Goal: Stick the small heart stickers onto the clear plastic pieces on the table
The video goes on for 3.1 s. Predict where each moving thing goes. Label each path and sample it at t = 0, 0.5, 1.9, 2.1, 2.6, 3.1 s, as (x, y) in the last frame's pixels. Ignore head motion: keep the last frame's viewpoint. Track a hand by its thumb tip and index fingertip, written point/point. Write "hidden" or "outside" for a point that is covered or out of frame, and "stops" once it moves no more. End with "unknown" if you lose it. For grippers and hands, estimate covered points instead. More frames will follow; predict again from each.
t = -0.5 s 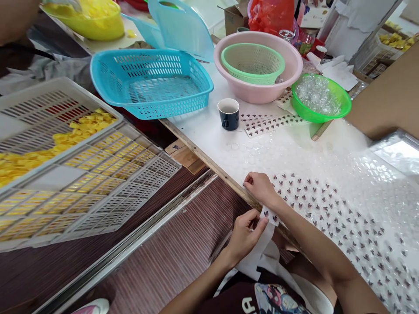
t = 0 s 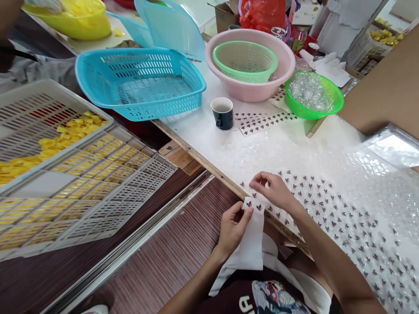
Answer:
white heart sticker strip, nearly used up: (252, 232) (259, 232) (256, 229) (257, 229) (262, 211) (261, 214)
left hand: (252, 208)/(249, 218) (258, 204)/(257, 208) (259, 204)/(256, 213) stops
right hand: (248, 185)/(251, 186) (268, 204)/(267, 206) (263, 176)/(264, 165) (262, 176)/(260, 166) (263, 170)/(262, 168) (253, 175)/(252, 176)

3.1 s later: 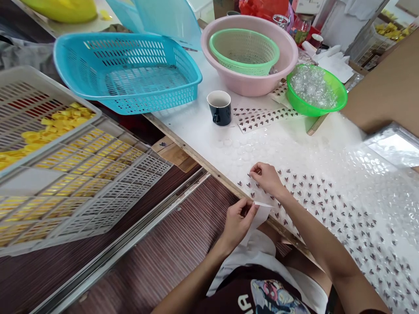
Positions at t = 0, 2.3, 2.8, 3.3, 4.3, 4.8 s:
white heart sticker strip: (266, 120) (266, 120) (266, 116) (287, 119) outside outside
left hand: (257, 205)/(254, 214) (252, 140)/(251, 137) (250, 123)/(246, 117) (275, 120)/(272, 120) outside outside

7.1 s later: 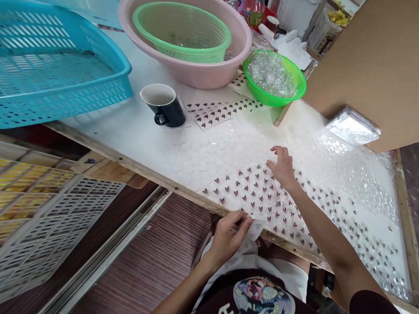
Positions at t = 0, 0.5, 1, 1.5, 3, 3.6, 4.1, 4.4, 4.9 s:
white heart sticker strip: (254, 231) (254, 231) (254, 229) (245, 219) (226, 251) (224, 218) (220, 220) stops
left hand: (249, 218)/(247, 228) (249, 219)/(247, 227) (250, 219)/(247, 227) (240, 204)/(244, 203) (228, 202)/(224, 212) (217, 213)/(219, 220) (214, 214)/(214, 223) stops
right hand: (270, 160)/(270, 152) (261, 159)/(262, 161) (263, 166)/(263, 169) (251, 204)/(254, 205) (231, 197)/(231, 182) (206, 179)/(209, 164) (206, 178)/(198, 167) (195, 179)/(196, 182) (193, 184)/(191, 180)

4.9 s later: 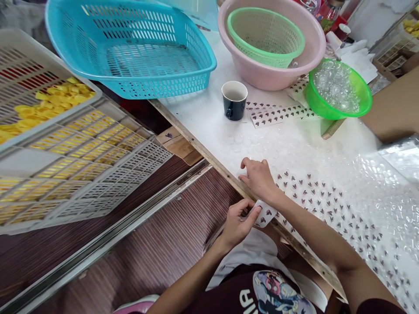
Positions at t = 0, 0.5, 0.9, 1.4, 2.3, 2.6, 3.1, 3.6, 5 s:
white heart sticker strip: (264, 215) (262, 206) (267, 219) (271, 217) (272, 216) (272, 218) (272, 218) (269, 216) (269, 213)
left hand: (260, 207)/(257, 217) (257, 197)/(256, 200) (265, 200)/(262, 204) (267, 201)/(262, 209) (267, 199)/(263, 208) (268, 200)/(263, 209) (267, 200)/(263, 209) (265, 198)/(263, 201) (265, 201)/(262, 210)
right hand: (242, 174)/(240, 171) (268, 203)/(270, 204) (279, 202)/(277, 201) (277, 197)/(282, 183) (278, 169)/(278, 159) (272, 165)/(271, 167) (264, 168)/(264, 166) (274, 202)/(274, 199) (259, 164)/(261, 155)

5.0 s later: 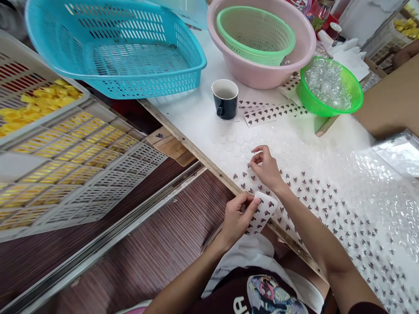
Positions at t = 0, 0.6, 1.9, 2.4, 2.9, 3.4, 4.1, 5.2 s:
left hand: (258, 200)/(255, 209) (259, 201)/(255, 210) (260, 197)/(258, 196) (261, 195)/(257, 200) (257, 194)/(255, 200) (256, 194)/(254, 201) (260, 209)/(255, 216) (259, 212)/(256, 217)
right hand: (252, 163)/(253, 153) (243, 160)/(243, 163) (270, 198)/(271, 204) (277, 195)/(277, 196) (276, 187)/(278, 192) (270, 184)/(269, 178) (236, 167)/(241, 152) (232, 155)/(233, 157)

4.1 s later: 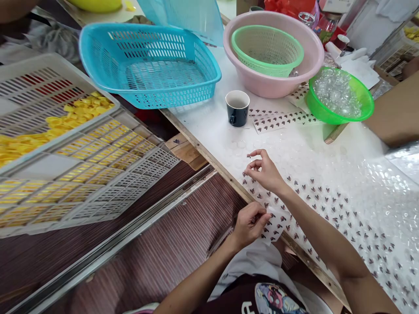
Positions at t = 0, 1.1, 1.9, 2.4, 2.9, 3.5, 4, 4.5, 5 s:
left hand: (269, 215)/(264, 221) (268, 217)/(265, 222) (267, 217)/(264, 222) (264, 206)/(262, 213) (275, 204)/(272, 209) (275, 205)/(271, 212) stops
right hand: (247, 171)/(251, 158) (242, 160)/(243, 163) (239, 162)/(237, 159) (277, 205)/(277, 200) (288, 206)/(286, 205) (280, 199)/(286, 183) (296, 166)/(306, 156) (296, 168)/(296, 155) (285, 168)/(285, 170)

